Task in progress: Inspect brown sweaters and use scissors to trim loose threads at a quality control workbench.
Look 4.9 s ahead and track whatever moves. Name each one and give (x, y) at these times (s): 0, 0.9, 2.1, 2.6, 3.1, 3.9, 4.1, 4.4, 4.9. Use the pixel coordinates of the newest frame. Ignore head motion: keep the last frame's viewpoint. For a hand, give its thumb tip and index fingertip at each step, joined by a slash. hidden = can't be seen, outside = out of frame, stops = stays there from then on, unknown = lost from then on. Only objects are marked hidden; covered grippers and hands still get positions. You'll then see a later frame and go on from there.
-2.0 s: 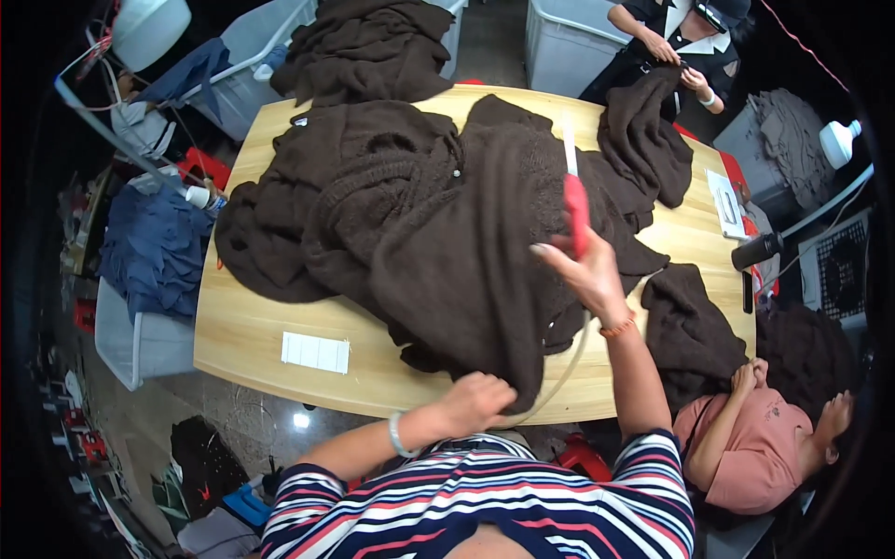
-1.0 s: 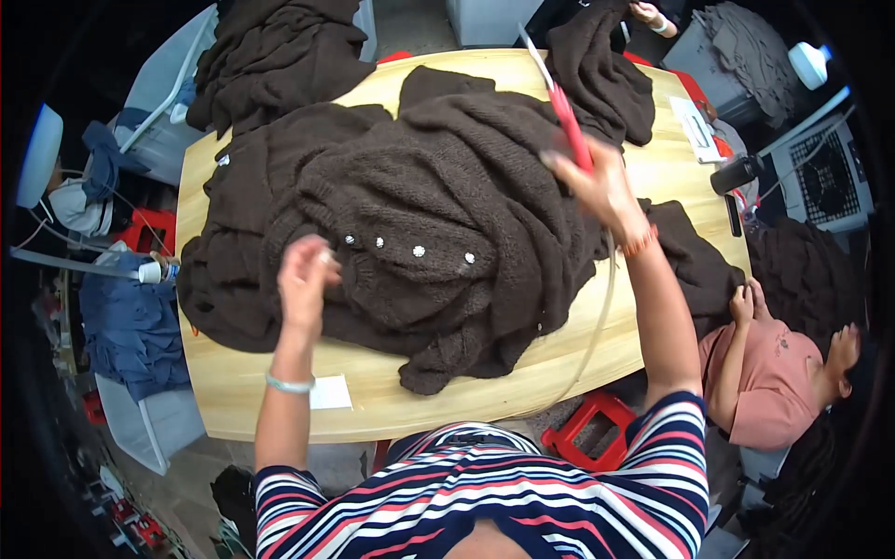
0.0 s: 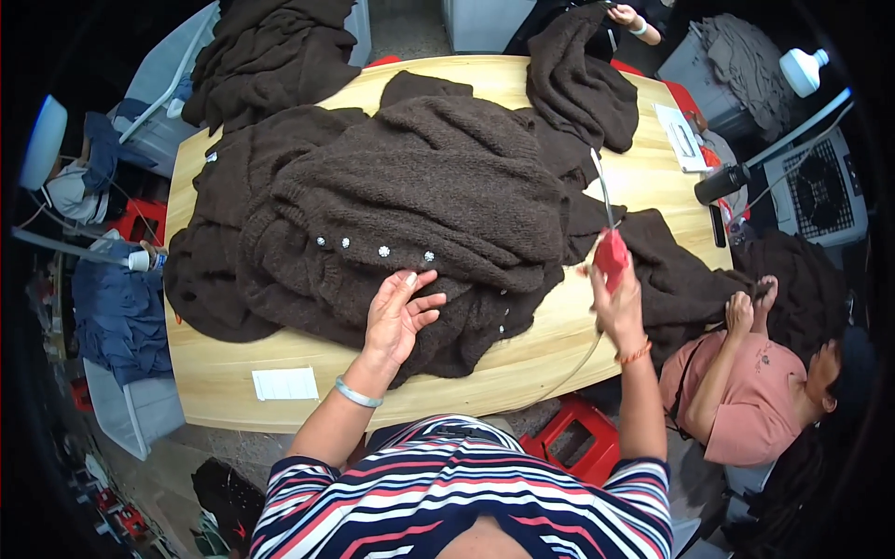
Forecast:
red-handled trimming tool with metal shaft: (611, 240) (510, 313) (470, 316) (481, 306) (468, 340) (424, 326) (407, 327) (400, 318) (380, 308)
brown buttoned knit sweater: (427, 196) (436, 208) (416, 204) (409, 202) (417, 213) (413, 207) stops
left hand: (407, 276)/(413, 271) (404, 244)/(412, 246) (359, 254)/(363, 249) (367, 248)/(370, 243) (358, 275)/(361, 273) (319, 252)/(330, 247) (331, 264)/(333, 258) (308, 246)/(321, 241) (322, 248)/(323, 243)
right hand: (594, 266)/(603, 243) (531, 341)/(535, 329) (491, 342)/(484, 318) (495, 332)/(488, 306) (489, 364)/(484, 343) (449, 351)/(444, 331) (437, 349)/(438, 335) (428, 344)/(422, 320) (408, 334)/(415, 322)

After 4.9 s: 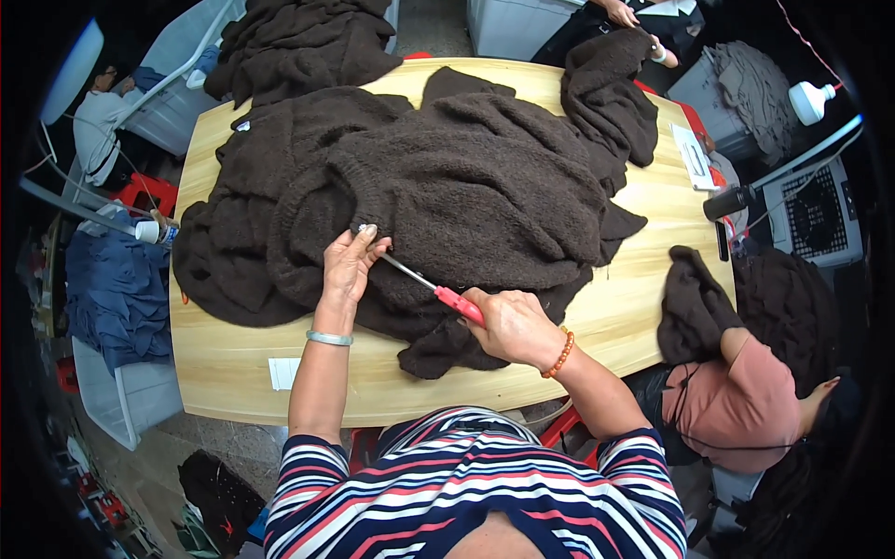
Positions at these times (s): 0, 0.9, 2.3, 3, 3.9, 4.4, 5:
red-handled trimming tool with metal shaft: (441, 292) (567, 246) (614, 246) (555, 311) (548, 337) (511, 371) (519, 361)
brown buttoned knit sweater: (468, 196) (499, 186) (523, 187) (518, 201) (507, 218) stops
left hand: (370, 229)/(371, 225) (424, 283)/(419, 244) (517, 244)/(509, 236) (501, 258)/(494, 255) (462, 298)/(459, 295) (450, 298)/(455, 297) (448, 293)/(453, 290)
right hand: (470, 319)/(476, 308) (573, 274)/(573, 263) (613, 271)/(617, 254) (566, 336)/(575, 328) (556, 362)/(564, 352) (529, 393)/(538, 380) (537, 382)/(547, 370)

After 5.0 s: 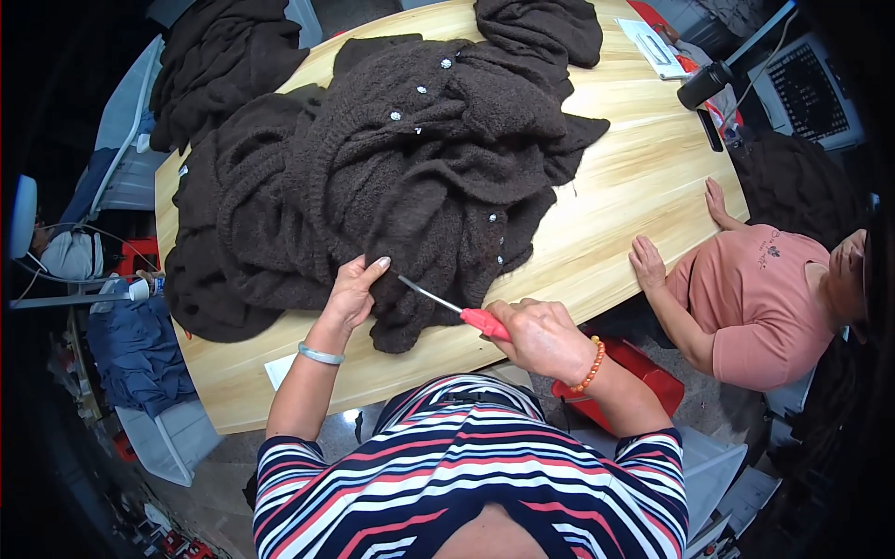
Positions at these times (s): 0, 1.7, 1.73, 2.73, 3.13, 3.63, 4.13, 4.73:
red-handled trimming tool with metal shaft: (466, 314) hidden hidden (529, 282) (542, 301) (532, 313) (532, 321) (548, 245)
brown buttoned knit sweater: (420, 168) (535, 142) (534, 140) (687, 191) stops
brown buttoned knit sweater: (489, 240) (489, 240) (489, 240) (431, 170) (427, 169) (431, 200) (399, 207) (352, 205)
left hand: (387, 259)/(394, 255) (683, 291)/(699, 268) (693, 300)/(705, 283) (471, 222)/(467, 213) (482, 273)/(490, 250) (472, 250)/(472, 223) (467, 268)/(471, 260) (243, 177)/(235, 153)
right hand: (491, 335)/(502, 319) (542, 246)/(538, 222) (572, 245)/(570, 220) (556, 298)/(556, 281) (557, 321)/(560, 306) (548, 339)/(553, 329) (548, 344)/(553, 332) (550, 275)/(551, 254)

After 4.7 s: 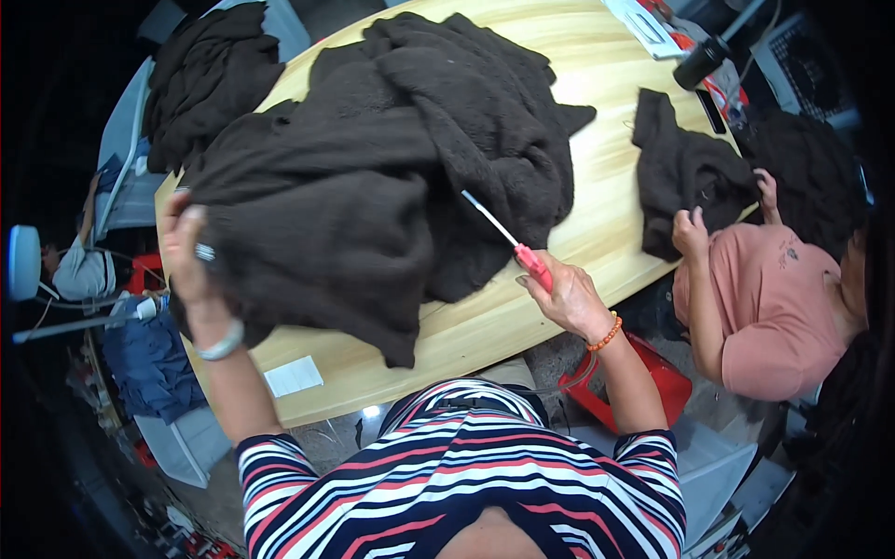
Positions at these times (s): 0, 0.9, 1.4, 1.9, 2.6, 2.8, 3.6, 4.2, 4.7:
red-handled trimming tool with metal shaft: (520, 250) (498, 269) (460, 251) (354, 209) (380, 276) (353, 272) (361, 277) (358, 281) (364, 296)
brown buttoned knit sweater: (322, 224) (332, 230) (321, 227) (301, 219) (324, 219) (325, 215) (320, 213) (316, 214) (317, 225)
left hand: (205, 218)/(196, 196) (378, 344)/(387, 323) (248, 289)/(251, 282) (319, 269)/(294, 248) (316, 254)/(310, 244) (310, 255)/(307, 247) (291, 255)/(283, 244) (305, 264)/(304, 258) (288, 294)/(281, 280)
right hand: (523, 283)/(525, 260) (509, 293)/(508, 269) (474, 274)/(469, 249) (371, 230)/(372, 213) (409, 293)/(409, 272) (380, 290)/(385, 270) (387, 296)/(388, 276) (384, 303)/(389, 283) (390, 315)/(389, 294)

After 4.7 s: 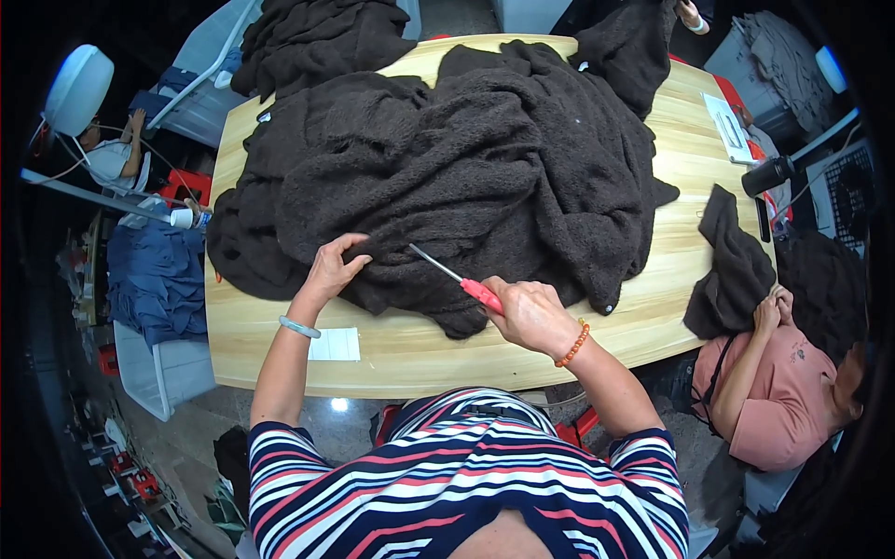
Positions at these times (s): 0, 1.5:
red-handled trimming tool with metal shaft: (466, 284) (482, 325)
left hand: (369, 256)/(366, 239) (418, 253)/(419, 246)
right hand: (487, 310)/(489, 291) (504, 349)/(509, 332)

